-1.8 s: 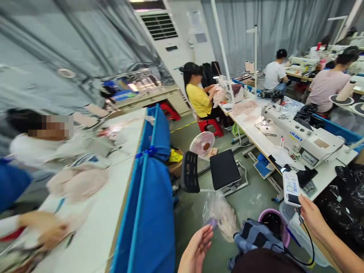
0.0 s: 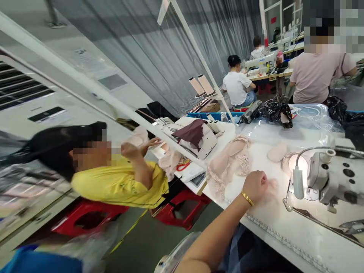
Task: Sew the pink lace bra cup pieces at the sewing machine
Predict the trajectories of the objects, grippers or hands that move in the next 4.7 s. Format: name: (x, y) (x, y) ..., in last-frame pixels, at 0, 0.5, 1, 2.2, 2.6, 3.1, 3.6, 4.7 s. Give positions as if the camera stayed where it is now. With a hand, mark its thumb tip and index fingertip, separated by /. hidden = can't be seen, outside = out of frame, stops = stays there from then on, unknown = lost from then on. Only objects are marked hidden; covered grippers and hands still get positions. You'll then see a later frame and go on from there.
pink lace bra cup piece: (268, 193) outside (292, 249) (299, 267) outside (279, 195) (287, 195) (287, 193)
oval pale pink cup pad: (277, 153) (277, 153) (279, 155) hidden outside hidden hidden hidden
left hand: (269, 184)/(266, 183) outside/(263, 242) (284, 174)/(278, 168) (280, 224)/(279, 220) outside/(297, 272) (279, 222)/(278, 214) (289, 198)/(285, 202) (293, 200)/(297, 201)

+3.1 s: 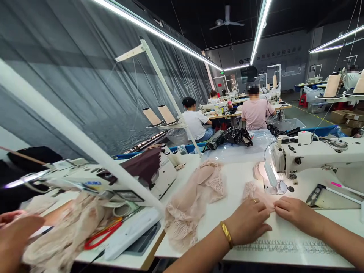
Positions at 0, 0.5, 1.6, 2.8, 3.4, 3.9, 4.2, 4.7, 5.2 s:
pink lace bra cup piece: (260, 197) (267, 198) (266, 196) (260, 189) (265, 217) (281, 227) (284, 227) (286, 227) (286, 225)
left hand: (269, 225)/(265, 217) (269, 199)/(267, 205) (273, 199)/(275, 199) (268, 189)/(270, 189) (257, 211)/(260, 207) (276, 223)/(276, 209) (284, 228)/(280, 212) (278, 226)/(280, 209) (268, 205)/(276, 204)
right hand: (278, 208)/(273, 213) (291, 198)/(281, 203) (289, 197)/(279, 197) (286, 194)/(283, 198) (280, 230)/(278, 211) (284, 210)/(283, 197) (287, 209)/(286, 196) (296, 206)/(290, 200) (291, 214)/(291, 195)

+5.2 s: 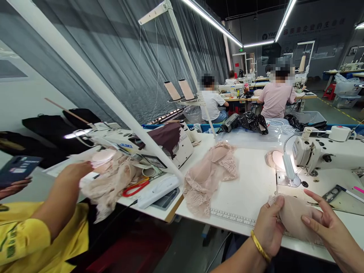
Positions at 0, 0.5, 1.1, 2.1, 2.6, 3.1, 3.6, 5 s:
pink lace bra cup piece: (297, 217) (297, 215) (296, 213) (288, 198) (288, 198) (289, 200) (290, 203) (297, 211)
left hand: (282, 195)/(288, 196) (283, 194)/(291, 196) (289, 198)/(290, 191) (277, 177)/(276, 181) (275, 178)/(273, 182) unknown
right hand: (305, 209)/(304, 191) (306, 205)/(305, 189) (307, 204)/(305, 188) (303, 201)/(298, 191) (306, 203)/(301, 192) (312, 203)/(306, 190) (315, 201)/(309, 192) (326, 199)/(317, 191)

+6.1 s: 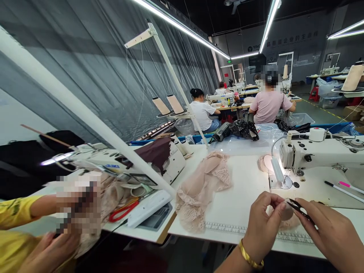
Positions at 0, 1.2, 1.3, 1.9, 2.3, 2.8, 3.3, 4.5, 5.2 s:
pink lace bra cup piece: (288, 217) (290, 216) (287, 218) (290, 223) (292, 218) (295, 221) (289, 217) (294, 232) (294, 230)
black thread snips: (301, 212) (304, 214) (317, 201) (297, 224) (314, 203) (311, 206) (333, 199) stops
left hand: (283, 204)/(284, 205) (286, 208)/(284, 212) (283, 209)/(282, 213) (287, 214)/(287, 219) (282, 205)/(282, 209) (288, 214)/(286, 207) (273, 208)/(285, 206) (279, 208)/(288, 208) (283, 211)/(288, 206)
right hand: (301, 213)/(294, 201) (304, 209)/(296, 204) (306, 203)/(303, 203) (307, 215)/(295, 217) (301, 199)/(305, 209) (293, 204)/(298, 214) (313, 225)/(308, 225) (303, 227)/(292, 215) (302, 223)/(292, 215)

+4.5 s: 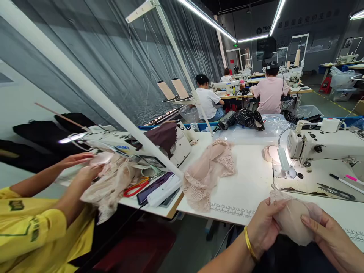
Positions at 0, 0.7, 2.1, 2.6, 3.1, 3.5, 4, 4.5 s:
pink lace bra cup piece: (295, 218) (295, 216) (286, 203) (287, 196) (288, 196) (288, 198) (288, 195) (287, 189)
left hand: (283, 196)/(290, 196) (287, 198)/(291, 194) (279, 208)/(274, 208) (279, 200)/(273, 199) (279, 198)/(273, 195) (280, 199)/(274, 197) (275, 189)/(272, 189) (273, 182)/(271, 185)
right hand: (304, 214)/(294, 203) (304, 211)/(294, 203) (292, 186)/(286, 190) unknown

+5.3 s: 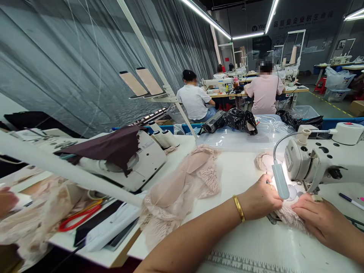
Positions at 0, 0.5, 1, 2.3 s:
left hand: (275, 200)/(271, 206) (276, 197)/(275, 204) (277, 199)/(277, 201) unknown
right hand: (303, 215)/(291, 217) (305, 208)/(289, 204) (303, 207)/(285, 199) (304, 209)/(288, 203)

